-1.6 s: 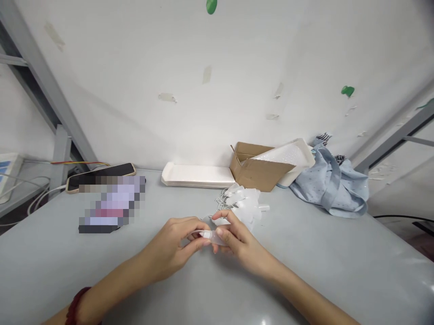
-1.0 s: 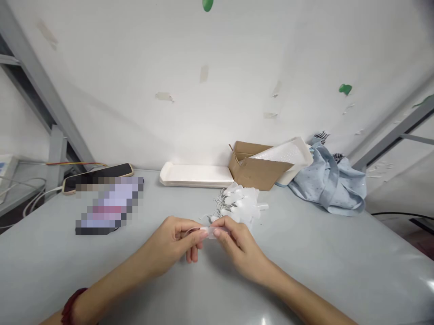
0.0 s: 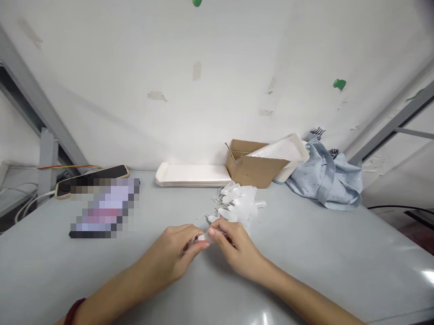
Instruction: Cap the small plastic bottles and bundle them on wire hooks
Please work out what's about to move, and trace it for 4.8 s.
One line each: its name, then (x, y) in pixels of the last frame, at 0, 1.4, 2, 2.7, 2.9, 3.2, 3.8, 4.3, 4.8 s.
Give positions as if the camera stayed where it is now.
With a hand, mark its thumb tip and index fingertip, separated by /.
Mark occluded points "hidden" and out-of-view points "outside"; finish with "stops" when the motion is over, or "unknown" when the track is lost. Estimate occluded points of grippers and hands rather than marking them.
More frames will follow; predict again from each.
small translucent needle-tip bottle: (207, 237) (216, 231) (222, 217) (220, 224) (221, 223) (220, 224) (218, 230) (216, 229) (214, 233)
left hand: (205, 240)/(197, 256) (204, 227)/(206, 233) (199, 220)/(199, 221) (201, 227)/(200, 234) (200, 227)/(200, 234) (200, 228)/(200, 237) (200, 231)/(200, 242) (200, 234)/(201, 237) (198, 235)/(196, 250)
right hand: (210, 229)/(212, 244) (219, 216)/(230, 239) (228, 210)/(234, 227) (226, 213)/(236, 233) (226, 212)/(237, 232) (225, 214)/(237, 233) (221, 219)/(231, 238) (220, 220)/(225, 237) (217, 222)/(221, 239)

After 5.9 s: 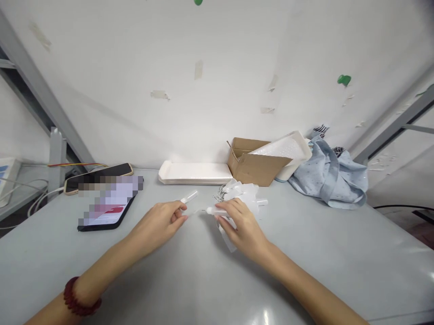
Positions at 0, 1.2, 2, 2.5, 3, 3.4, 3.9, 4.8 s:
small translucent needle-tip bottle: (217, 211) (218, 210) (217, 212) (217, 213) (212, 220) (213, 219) (213, 220) (195, 205)
left hand: (186, 215)/(187, 215) (197, 214)/(198, 223) (197, 214)/(198, 224) (196, 215)/(197, 225) (199, 223)/(198, 233) (199, 219)/(196, 233) (201, 220)/(195, 235) (183, 202)/(178, 207)
right hand: (219, 216)/(213, 209) (223, 214)/(216, 207) (221, 217)/(215, 210) (222, 217)/(214, 211) (224, 225)/(208, 221) (223, 224)/(208, 220) (224, 225)/(209, 219) (224, 214)/(217, 202)

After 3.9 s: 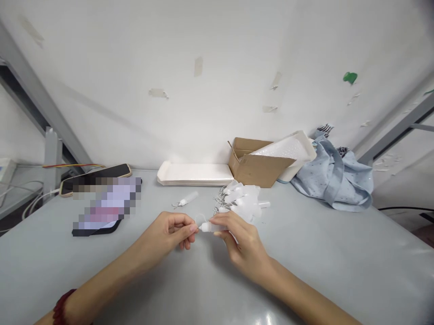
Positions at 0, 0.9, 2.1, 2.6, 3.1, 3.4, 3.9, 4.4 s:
small translucent needle-tip bottle: (213, 227) (195, 209) (186, 210) stops
small translucent needle-tip bottle: (229, 245) (229, 245) (222, 234) (217, 239) stops
left hand: (201, 225)/(194, 241) (182, 205)/(177, 210) (184, 214)/(189, 195) (195, 222)/(204, 207) (201, 224)/(204, 229) (202, 224)/(202, 231) (202, 226)/(202, 235) (202, 227)/(204, 237)
right hand: (225, 230)/(209, 224) (225, 218)/(217, 205) (220, 235)/(227, 241) (216, 230)/(222, 244) (215, 237)/(222, 246) (215, 238)/(222, 247) (214, 243)/(224, 251) (214, 240)/(224, 247)

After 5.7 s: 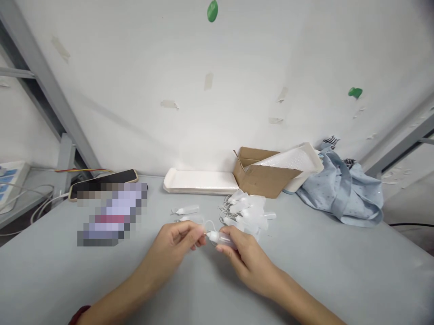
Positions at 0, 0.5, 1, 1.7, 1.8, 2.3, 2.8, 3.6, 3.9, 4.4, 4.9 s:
small translucent needle-tip bottle: (220, 238) (220, 243) (219, 239) (194, 210) (193, 210) (192, 214) stops
left hand: (202, 225)/(206, 239) (207, 237)/(198, 255) (205, 231)/(198, 249) (183, 209)/(176, 223) (182, 209)/(175, 222) (182, 210)/(179, 219) (199, 233)/(198, 244) (202, 236)/(207, 247) (204, 236)/(208, 246) (202, 237)/(207, 250) (201, 243)/(203, 258)
right hand: (220, 245)/(218, 243) (218, 250)/(217, 249) (219, 245)/(218, 246) (227, 236)/(227, 233) (227, 238)/(231, 241) (221, 256)/(229, 252) (219, 248)/(224, 246) (220, 246)/(219, 241) (220, 244)/(219, 240) (219, 247)/(218, 244) (219, 249)/(221, 255)

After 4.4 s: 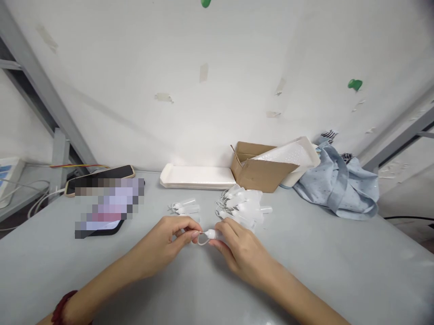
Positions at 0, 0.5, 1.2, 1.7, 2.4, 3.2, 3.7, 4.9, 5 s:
small translucent needle-tip bottle: (218, 235) (217, 238) (218, 231) (217, 236) (190, 208) (194, 212) hidden hidden hidden
small translucent needle-tip bottle: hidden hidden hidden hidden (229, 218) (227, 214) (223, 220) (218, 231) (218, 230)
left hand: (198, 230)/(202, 242) (197, 236)/(199, 250) (198, 234)/(206, 230) (200, 233)/(199, 247) (180, 204)/(176, 217) (176, 201)/(174, 211) (197, 220)/(203, 226) (199, 222)/(201, 236) (199, 222)/(201, 235)
right hand: (214, 239)/(214, 237) (214, 241)/(216, 247) (217, 236)/(216, 234) (215, 241)/(213, 239) (228, 220)/(229, 219) (226, 221)/(220, 215) (225, 218)/(216, 219) (223, 230)/(212, 229) (223, 231)/(212, 228)

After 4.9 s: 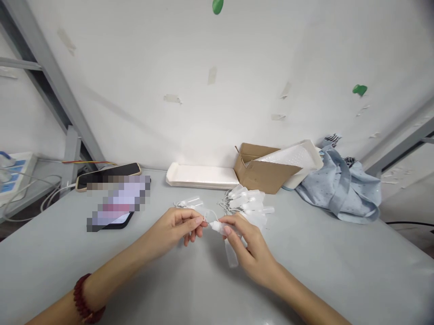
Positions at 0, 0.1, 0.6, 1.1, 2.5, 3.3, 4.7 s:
small translucent needle-tip bottle: (223, 228) (222, 228) (223, 228) (221, 233) (219, 232) (194, 200) (196, 199)
small translucent needle-tip bottle: (231, 253) (231, 253) (231, 253) (231, 253) (231, 253) (230, 248) (221, 234)
left hand: (205, 220)/(206, 233) (204, 219)/(206, 232) (205, 219)/(207, 234) (205, 227)/(207, 240) (207, 230)/(203, 243) (188, 203)/(183, 216) (205, 225)/(210, 234)
right hand: (227, 228)/(216, 227) (227, 228)/(216, 226) (227, 227)/(216, 226) (224, 232)/(214, 232) (222, 235)/(212, 233) (220, 242)/(228, 238) (217, 240)/(217, 234)

